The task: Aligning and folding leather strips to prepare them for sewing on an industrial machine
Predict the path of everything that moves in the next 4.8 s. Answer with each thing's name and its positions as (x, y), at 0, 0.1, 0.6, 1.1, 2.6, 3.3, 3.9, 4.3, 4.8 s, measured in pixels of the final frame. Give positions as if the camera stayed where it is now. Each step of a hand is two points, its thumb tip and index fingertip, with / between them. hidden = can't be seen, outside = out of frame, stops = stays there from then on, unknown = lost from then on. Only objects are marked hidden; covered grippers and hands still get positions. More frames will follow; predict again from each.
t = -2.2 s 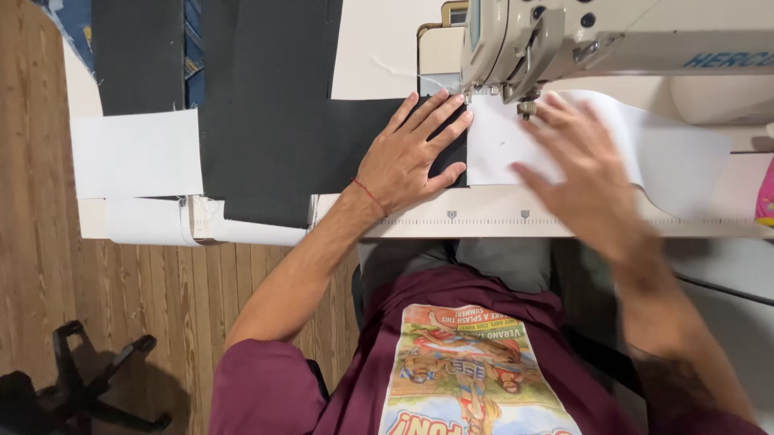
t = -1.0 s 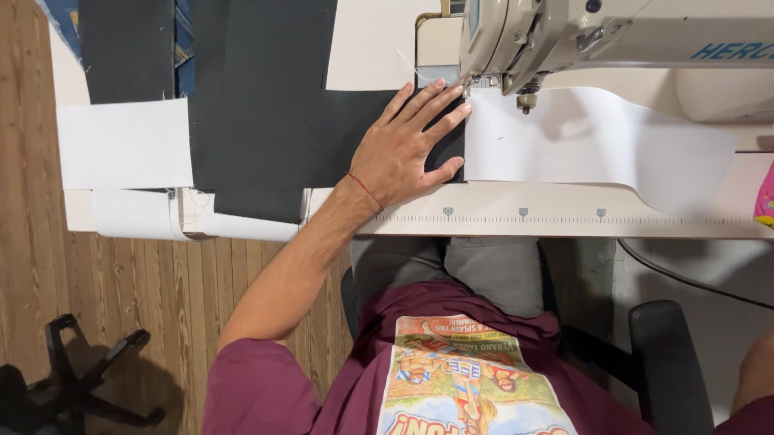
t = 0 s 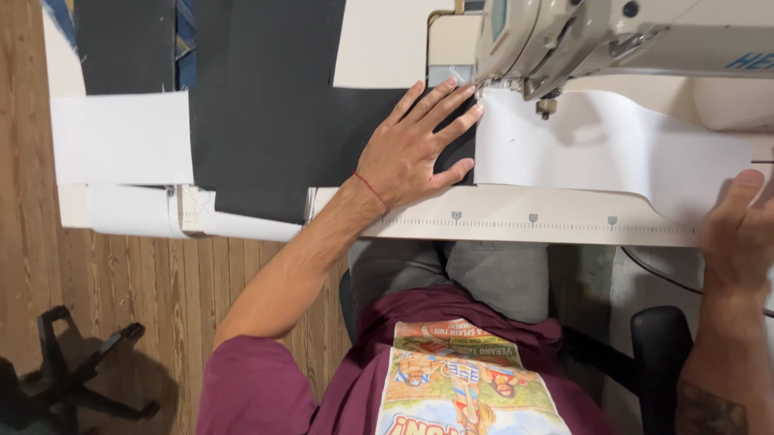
black leather strip with white ends: (333, 137) (333, 135) (334, 134) (333, 128) (335, 103) (335, 85) (336, 84) (335, 76) (337, 56)
left hand: (470, 161)/(482, 108) (471, 160)/(483, 107) (471, 158)/(483, 105) (474, 158)/(472, 109) (470, 132)/(471, 76) (469, 125)/(479, 63) (471, 130)/(480, 64) (475, 120)/(476, 59) (477, 99)/(476, 39)
right hand: (754, 169)/(751, 173) (760, 165)/(738, 200) (703, 179)/(717, 166) (479, 175)/(480, 133) (469, 175)/(480, 129) (468, 169)/(476, 130) (467, 168)/(476, 127) (468, 166)/(478, 117) (560, 177)/(571, 148)

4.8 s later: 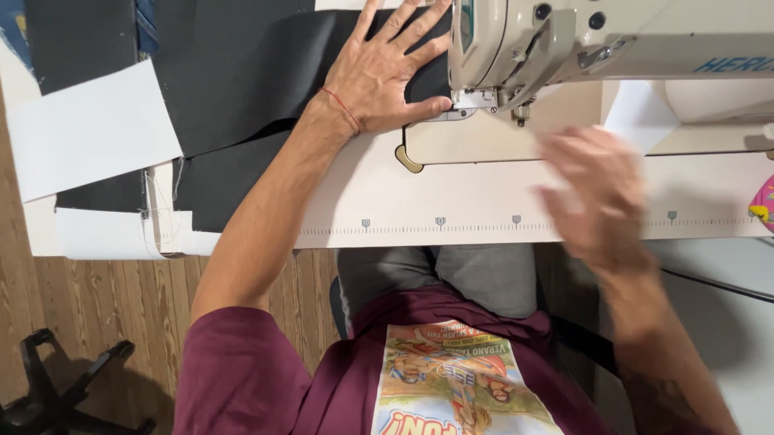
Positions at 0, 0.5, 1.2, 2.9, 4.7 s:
black leather strip with white ends: (308, 66) (305, 60) (305, 59) (302, 59) (328, 111)
left hand: (454, 104)/(450, 42) (455, 93)/(455, 22) (457, 89)/(456, 19) (455, 50)/outside (405, 21)/(357, 18)
right hand: (540, 180)/(549, 151) (693, 156)/(763, 122) (690, 158)/(764, 133) unknown

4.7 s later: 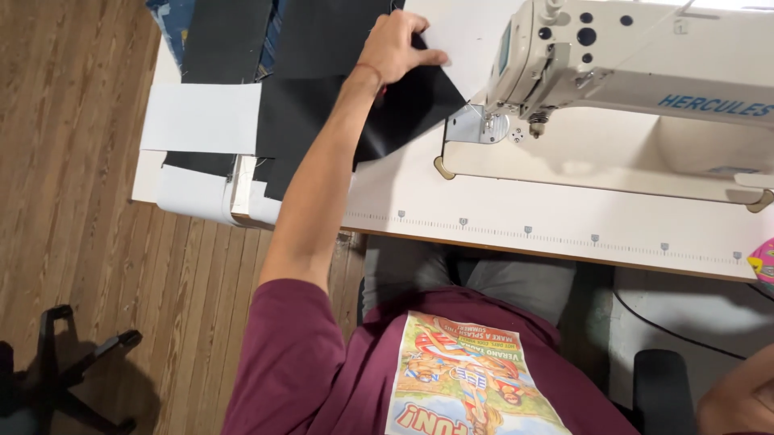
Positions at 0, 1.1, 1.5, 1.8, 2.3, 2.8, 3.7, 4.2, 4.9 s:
black leather strip with white ends: (381, 118) (370, 119) (348, 128) (341, 133) (313, 142) (279, 137) (330, 74) (155, 29) (187, 49)
left hand: (452, 60)/(417, 52) (419, 66)/(384, 66) (384, 73)/(358, 84) (374, 83)/(351, 96) (379, 99)/(365, 105) (335, 83)/(324, 91) (272, 132)/(263, 104) (144, 110)/(134, 100) (188, 144)/(136, 102)

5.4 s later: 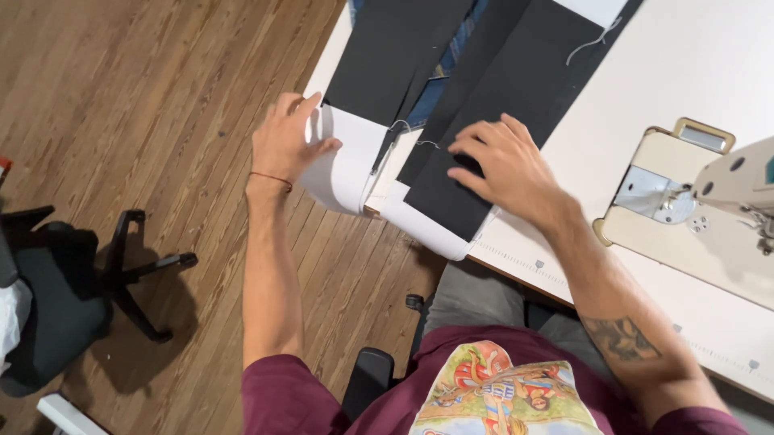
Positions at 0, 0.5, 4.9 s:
black leather strip with white ends: (520, 106) (517, 108) (430, 347)
left hand: (338, 143)/(322, 97) (489, 132)/(467, 90) (209, 222)/(178, 227)
right hand: (452, 173)/(456, 154) (475, 255)/(479, 216) (680, 384)/(739, 379)

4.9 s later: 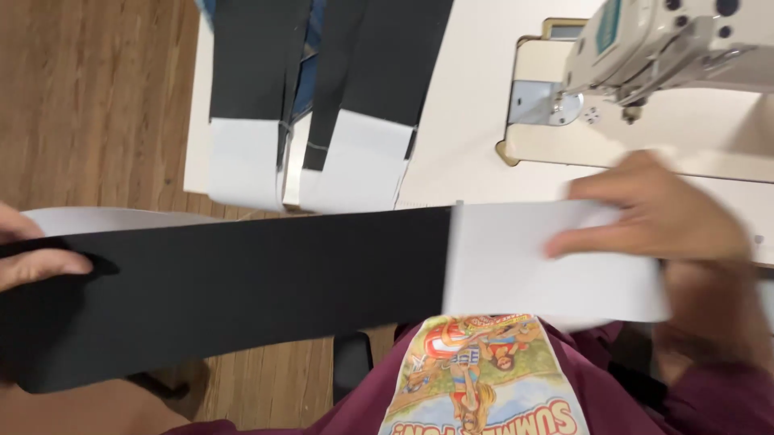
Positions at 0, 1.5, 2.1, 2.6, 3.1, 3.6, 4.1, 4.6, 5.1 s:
black leather strip with white ends: (236, 288) (436, 153) (434, 159) (434, 148) (432, 136) stops
left hand: (86, 254)/(57, 268) (557, 217)/(567, 164) (547, 193)/(577, 158) (555, 175)/(573, 140) (553, 156)/(571, 123) (551, 154)/(570, 121) stops
right hand: (551, 256)/(597, 233) (568, 177)/(561, 182) (540, 233)/(558, 184) (543, 248)/(551, 188) (544, 242)/(553, 168) (553, 236)/(552, 163) stops

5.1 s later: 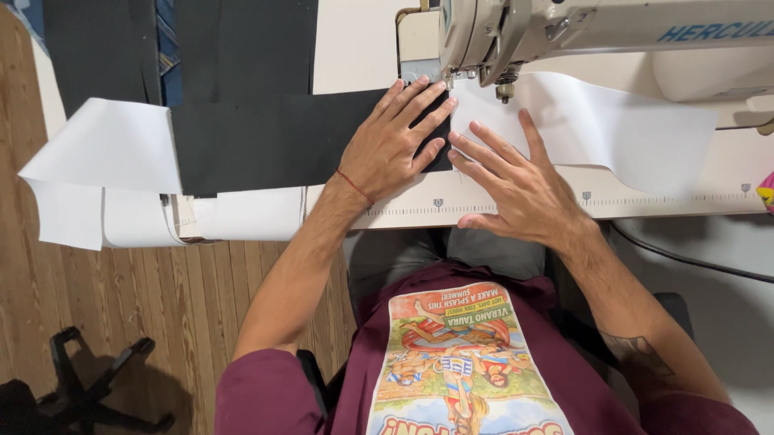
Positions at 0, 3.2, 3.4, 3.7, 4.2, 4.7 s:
left hand: (445, 140)/(455, 99) (462, 155)/(457, 98) stops

